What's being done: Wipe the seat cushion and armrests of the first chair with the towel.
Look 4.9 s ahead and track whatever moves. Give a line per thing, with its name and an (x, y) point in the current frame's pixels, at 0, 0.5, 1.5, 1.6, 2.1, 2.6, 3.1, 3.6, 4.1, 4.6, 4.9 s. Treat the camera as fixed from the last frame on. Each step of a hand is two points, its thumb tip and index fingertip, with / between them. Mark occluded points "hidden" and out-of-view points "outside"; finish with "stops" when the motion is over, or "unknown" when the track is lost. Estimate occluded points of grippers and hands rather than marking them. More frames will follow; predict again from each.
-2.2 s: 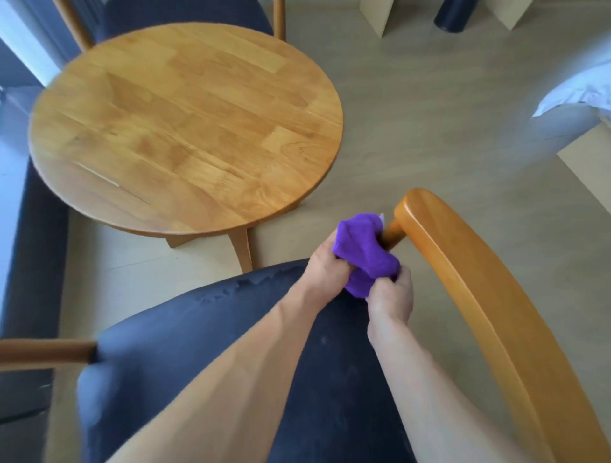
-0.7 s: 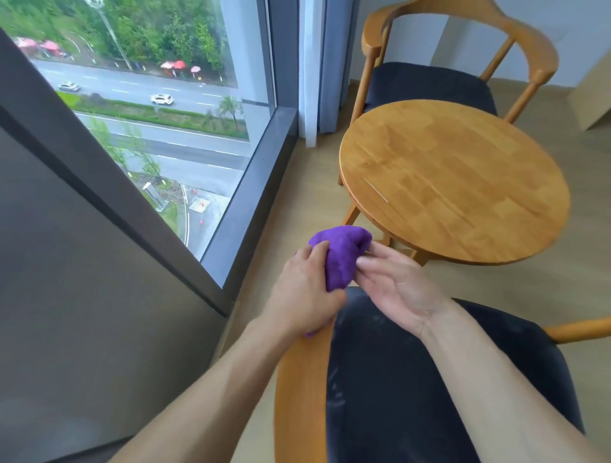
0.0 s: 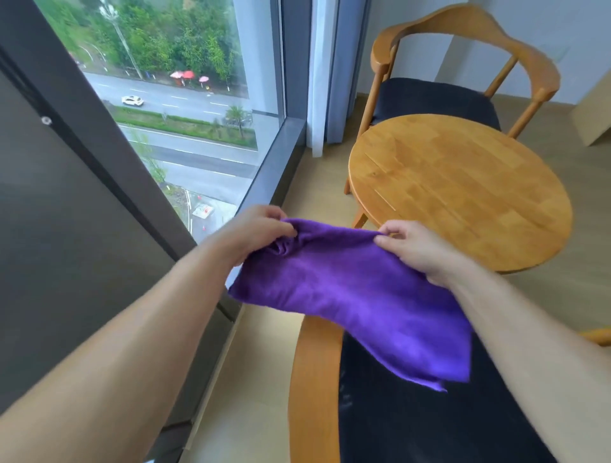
purple towel: (363, 291) (345, 293) (339, 303) (345, 292) (337, 307) (329, 337) (324, 456) outside (330, 315) (328, 332) (324, 462)
left hand: (292, 235)/(290, 235) (350, 236)/(342, 255) (341, 253)/(330, 270) (350, 240)/(337, 259) (337, 258)/(321, 274) (324, 295)/(307, 309) (306, 406)/(293, 426) (300, 430)/(294, 450) (332, 275)/(323, 281) (325, 292)/(314, 300) (303, 420)/(296, 420)
right hand: (375, 240)/(370, 247) (359, 246)/(348, 253) (350, 262)/(358, 272) (359, 247)/(362, 260) (349, 264)/(359, 280) (336, 300)/(350, 312) (321, 405)/(334, 417) (320, 433)/(333, 444) (343, 277)/(352, 286) (341, 295)/(351, 305) (325, 410)/(339, 413)

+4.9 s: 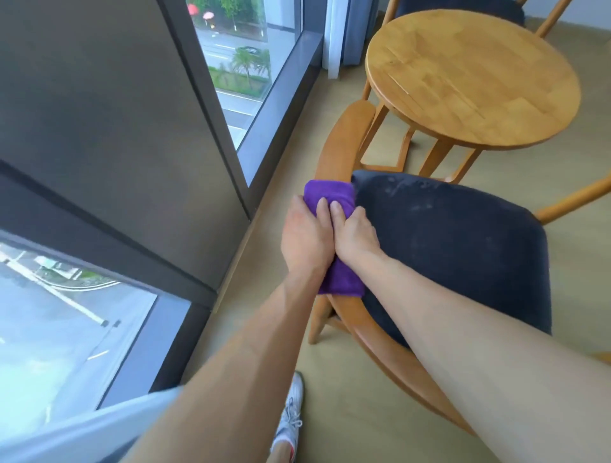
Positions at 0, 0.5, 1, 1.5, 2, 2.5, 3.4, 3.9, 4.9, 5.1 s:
purple towel: (334, 239) (407, 365) (512, 442) (524, 435) (492, 423) (597, 413) (547, 445) (500, 429) outside outside
left hand: (320, 199)/(314, 207) (375, 339)/(374, 346) (480, 369)/(475, 371) (561, 416)/(517, 396) (515, 397)/(496, 392) outside (590, 438)/(538, 437) (511, 414)/(471, 405) outside outside
right hand: (337, 200)/(346, 218) (391, 340)/(406, 347) (494, 407)/(527, 386) (539, 445)/(515, 445) (556, 443)/(536, 447) outside/(609, 395) (587, 452)/(586, 456) (522, 419)/(534, 442) outside outside

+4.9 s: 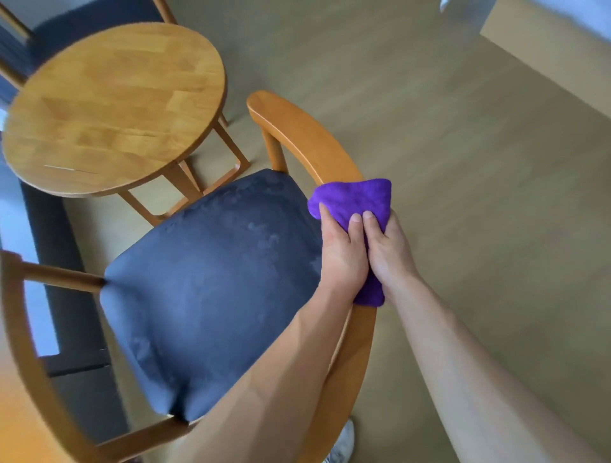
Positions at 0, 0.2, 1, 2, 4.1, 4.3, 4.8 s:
purple towel: (357, 231) (360, 264) (273, 119) (345, 202) (87, 455) outside (65, 443)
left hand: (356, 213)/(343, 209) (361, 240)/(363, 252) (251, 92)/(253, 101) (335, 177)/(328, 185) (86, 456)/(99, 416) (49, 452)/(62, 404) (18, 460)/(78, 455)
right hand: (367, 210)/(366, 209) (372, 239)/(369, 241) (261, 87)/(277, 101) (354, 175)/(361, 194) outside (64, 446)/(60, 432) (29, 437)/(71, 416)

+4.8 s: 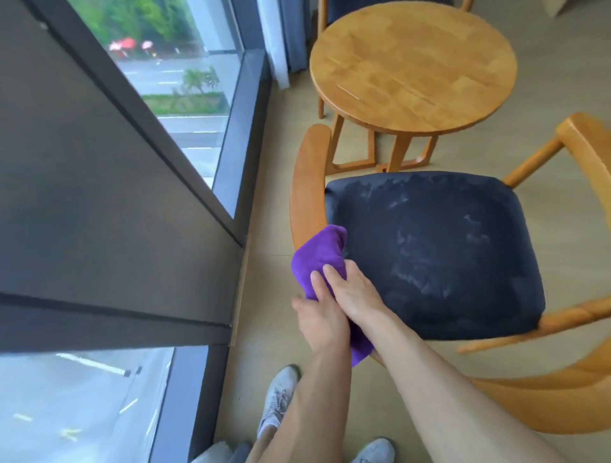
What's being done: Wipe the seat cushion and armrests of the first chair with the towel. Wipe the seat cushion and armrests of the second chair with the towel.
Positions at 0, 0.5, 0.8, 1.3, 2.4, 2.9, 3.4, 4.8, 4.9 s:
purple towel: (330, 282) (319, 255) (314, 188) (337, 106) hidden hidden hidden outside outside
left hand: (313, 272)/(317, 295) (299, 232)/(305, 249) (304, 158)/(301, 175) (339, 73)/(334, 82) unknown
right hand: (328, 263)/(332, 267) (318, 220)/(321, 240) (322, 157)/(322, 181) (355, 75)/(355, 90) unknown

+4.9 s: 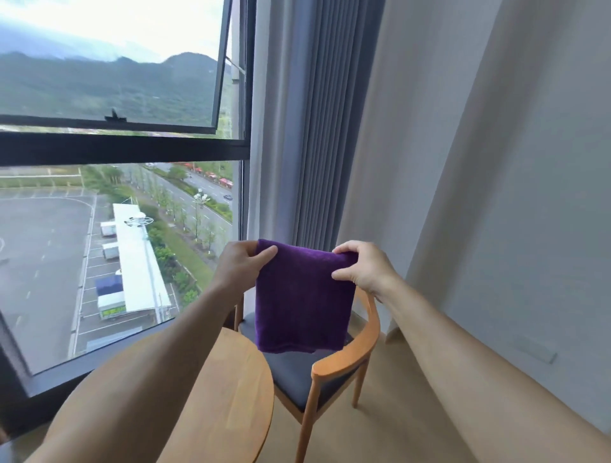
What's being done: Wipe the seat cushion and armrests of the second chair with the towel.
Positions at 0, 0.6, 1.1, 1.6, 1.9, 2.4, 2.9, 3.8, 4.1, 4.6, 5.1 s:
purple towel: (304, 297) (314, 285) (309, 298) (290, 317) (287, 331) (273, 330) (289, 315) (291, 305) (263, 317) (301, 318) (258, 329)
left hand: (273, 248)/(276, 256) (294, 266)/(293, 269) (295, 297)/(293, 297) (272, 304)/(268, 303) (294, 323)/(283, 317) (268, 324)/(264, 321) (299, 308)/(295, 305) (299, 299)/(296, 295) (264, 317)/(260, 309) (306, 320)/(305, 309) (261, 326)/(252, 318)
right hand: (333, 277)/(333, 257) (328, 269)/(328, 269) (324, 294)/(323, 292) (303, 300)/(299, 297) (296, 319)/(290, 313) (298, 310)/(296, 306) (305, 298)/(304, 297) (311, 303)/(306, 300) (312, 305)/(307, 301) (306, 297)/(308, 302) (297, 311)/(302, 306)

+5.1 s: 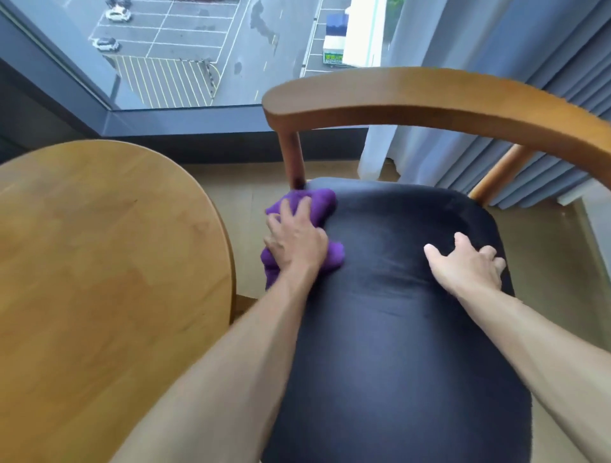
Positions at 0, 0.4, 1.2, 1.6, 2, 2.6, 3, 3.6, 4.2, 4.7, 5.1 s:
purple towel: (302, 237) (331, 338) (296, 280) (409, 284) (457, 277) (503, 257) (450, 230) (418, 299) (498, 374) (322, 360) (538, 431)
left hand: (311, 234)/(308, 201) (336, 352)/(351, 329) (294, 292)/(301, 256) (449, 293)/(416, 261) (362, 254)/(359, 229) (362, 243)/(348, 232) (366, 241)/(349, 233) (357, 248)/(349, 233) (353, 255)/(352, 232) (347, 262)/(352, 233) (345, 261)/(352, 232)
right hand: (431, 245)/(460, 236) (426, 252)/(458, 233) (440, 282)/(449, 259) (507, 274)/(499, 260) (429, 294)/(463, 252) (495, 228)/(518, 225) (422, 241)/(435, 210) (387, 310)/(413, 296) (501, 354)/(519, 345) (311, 400)/(317, 359) (523, 425)/(561, 415)

